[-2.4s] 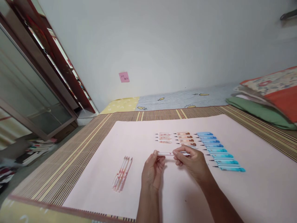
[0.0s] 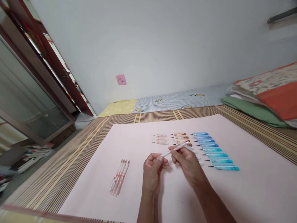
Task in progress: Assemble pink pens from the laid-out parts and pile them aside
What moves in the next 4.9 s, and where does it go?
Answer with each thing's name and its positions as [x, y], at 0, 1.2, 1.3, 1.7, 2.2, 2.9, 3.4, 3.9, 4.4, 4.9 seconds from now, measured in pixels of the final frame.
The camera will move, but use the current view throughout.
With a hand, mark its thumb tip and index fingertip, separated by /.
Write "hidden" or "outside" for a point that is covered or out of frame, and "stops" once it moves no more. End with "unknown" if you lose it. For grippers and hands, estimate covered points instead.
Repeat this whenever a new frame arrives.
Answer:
pink and white patterned pen: [174, 150] [172, 152] [172, 152] [162, 161] [131, 170] [129, 177] [126, 177] [125, 178] stops
left hand: [163, 156]/[162, 157] [158, 154]/[158, 156] [158, 154]/[158, 154] [154, 153]/[153, 156] [134, 165]/[133, 169] [126, 180]/[125, 183] [122, 183]/[121, 185] [121, 182]/[120, 186] [119, 200]/[116, 203] [118, 196]/[118, 200]
right hand: [171, 148]/[169, 149] [187, 141]/[173, 149] [190, 141]/[173, 150] [167, 151]/[164, 159] [166, 156]/[168, 161] stops

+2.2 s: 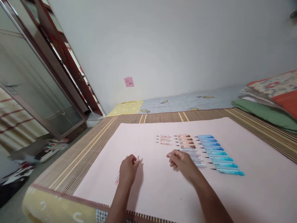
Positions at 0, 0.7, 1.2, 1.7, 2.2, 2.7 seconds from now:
pink and white patterned pen: [135, 165] [133, 171] [130, 171] stops
left hand: [137, 161]/[136, 164] [130, 174]/[129, 177] [126, 176]/[125, 178] [126, 175]/[124, 179] [123, 190]/[120, 192] [122, 187]/[122, 190]

